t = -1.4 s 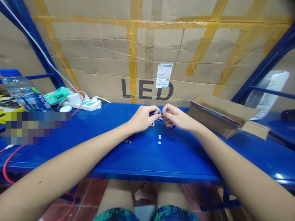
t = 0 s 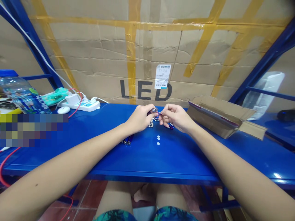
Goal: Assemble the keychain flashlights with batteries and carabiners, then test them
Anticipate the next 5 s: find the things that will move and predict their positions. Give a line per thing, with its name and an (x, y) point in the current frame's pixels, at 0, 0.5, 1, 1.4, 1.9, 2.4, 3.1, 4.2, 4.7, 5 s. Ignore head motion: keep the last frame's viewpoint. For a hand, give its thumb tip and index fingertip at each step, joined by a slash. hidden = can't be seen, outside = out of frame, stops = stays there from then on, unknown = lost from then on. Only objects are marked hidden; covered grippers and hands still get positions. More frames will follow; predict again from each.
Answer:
blue keychain flashlight: (151, 112) (151, 113) (154, 115) (154, 116) (149, 111) (157, 115) stops
small purple carabiner: (160, 114) (161, 116) (161, 114) (162, 112) (163, 110) (165, 127) hidden hidden hidden hidden
left hand: (156, 113)/(153, 116) (158, 115)/(153, 117) (159, 115)/(157, 112) (159, 117)/(161, 116) (153, 113)/(154, 109) (158, 116)/(159, 115) (146, 91)/(158, 100) (142, 91)/(157, 102) stops
right hand: (160, 111)/(166, 113) (162, 116)/(167, 114) (165, 114)/(169, 115) (165, 115)/(169, 115) (165, 110)/(168, 111) (160, 117)/(161, 120) stops

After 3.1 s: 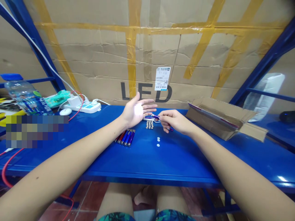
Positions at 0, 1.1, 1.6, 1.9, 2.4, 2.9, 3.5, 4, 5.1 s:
blue keychain flashlight: (156, 117) (156, 117) (157, 117) (157, 117) (159, 116) (158, 115) (155, 112) (153, 113) (150, 117)
left hand: (146, 93)/(157, 101) (142, 93)/(156, 104) (142, 93)/(156, 104) (141, 92)/(155, 103) (141, 93)/(155, 104) (143, 93)/(156, 105) (155, 113)/(153, 112) (149, 112)/(148, 112) (134, 127)/(134, 127)
right hand: (158, 118)/(162, 122) (158, 119)/(162, 122) (159, 119)/(162, 122) (160, 119)/(161, 121) (161, 116)/(163, 120) (161, 116)/(162, 120) (158, 112)/(155, 112) (161, 114)/(156, 114) (138, 139)/(130, 138)

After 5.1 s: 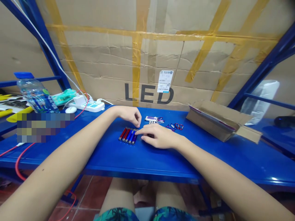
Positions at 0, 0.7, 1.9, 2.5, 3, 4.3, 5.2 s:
blue keychain flashlight: (134, 138) (136, 137) (165, 123) (162, 125) stops
left hand: (138, 126)/(137, 127) (141, 127)/(141, 129) (153, 129)/(154, 133) (150, 130)/(148, 130) (161, 123)/(161, 123) (150, 128)/(150, 131) (160, 125)/(161, 126)
right hand: (143, 137)/(135, 136) (138, 137)/(137, 135) (164, 126)/(165, 126) (162, 129)/(159, 128) stops

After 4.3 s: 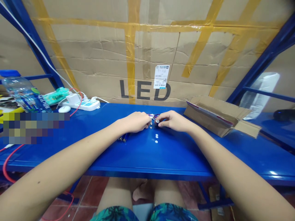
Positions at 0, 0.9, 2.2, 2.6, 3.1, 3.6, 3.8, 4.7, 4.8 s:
blue keychain flashlight: (157, 123) (157, 124) (157, 122) (157, 122) (145, 104) (144, 106) (149, 109) (151, 116) (152, 117)
silver flashlight end cap: hidden hidden hidden hidden (137, 127) (150, 117) (158, 111) (155, 116) (156, 117)
left hand: (146, 125)/(146, 128) (156, 122)/(157, 123) (152, 120)/(153, 121) (156, 121)/(156, 119) (146, 99)/(147, 99) (146, 102)/(149, 100) (152, 111)/(154, 110) (155, 117)/(153, 119) (156, 117)/(153, 119)
right hand: (159, 126)/(156, 125) (158, 126)/(155, 125) (158, 125)/(156, 124) (157, 124)/(156, 123) (144, 119)/(143, 119) (151, 119)/(149, 120) (159, 111)/(158, 111) (162, 118)/(158, 123) (162, 118)/(158, 123)

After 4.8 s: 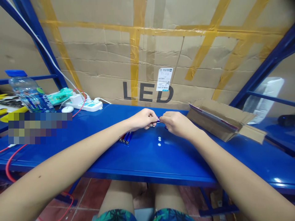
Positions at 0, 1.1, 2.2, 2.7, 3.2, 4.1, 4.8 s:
blue keychain flashlight: (155, 119) (158, 120) (148, 110) (151, 114) (153, 117) stops
small purple carabiner: hidden hidden (167, 128) (161, 116) stops
silver flashlight end cap: (159, 119) (161, 121) (152, 109) (157, 115) (157, 117) (157, 115) (160, 116)
left hand: (159, 120)/(156, 121) (159, 120)/(159, 122) (153, 111)/(153, 110) (158, 116)/(158, 115) (159, 120)/(161, 118) (156, 117)/(158, 118) (158, 117)/(159, 117)
right hand: (165, 120)/(161, 125) (161, 121)/(166, 127) (169, 128)/(169, 129) (161, 117)/(162, 119) (160, 117)/(164, 120) (161, 118)/(164, 118) (163, 116)/(165, 119)

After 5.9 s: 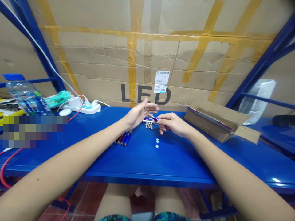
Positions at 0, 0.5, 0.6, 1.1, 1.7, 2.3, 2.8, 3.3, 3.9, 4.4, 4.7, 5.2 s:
blue keychain flashlight: (155, 118) (153, 120) (153, 121) (154, 120) (154, 120) (154, 121) (157, 118) (157, 117) (155, 117) (152, 111) (150, 116) (150, 117)
left hand: (152, 101)/(160, 108) (141, 94)/(157, 105) (141, 95)/(157, 106) (142, 95)/(157, 107) (142, 95)/(157, 106) (142, 94)/(157, 106) (141, 94)/(157, 106) (142, 94)/(158, 107) (147, 97)/(157, 108) (148, 110)/(151, 110) (144, 113)/(150, 115) (145, 113)/(149, 114)
right hand: (156, 122)/(162, 127) (155, 123)/(162, 129) (155, 123)/(162, 129) (155, 123)/(162, 129) (156, 124)/(162, 130) (156, 123)/(162, 128) (159, 119)/(160, 123) (158, 118)/(164, 123) (156, 118)/(161, 123) (158, 113)/(155, 112) (158, 115)/(153, 118) (161, 114)/(152, 114)

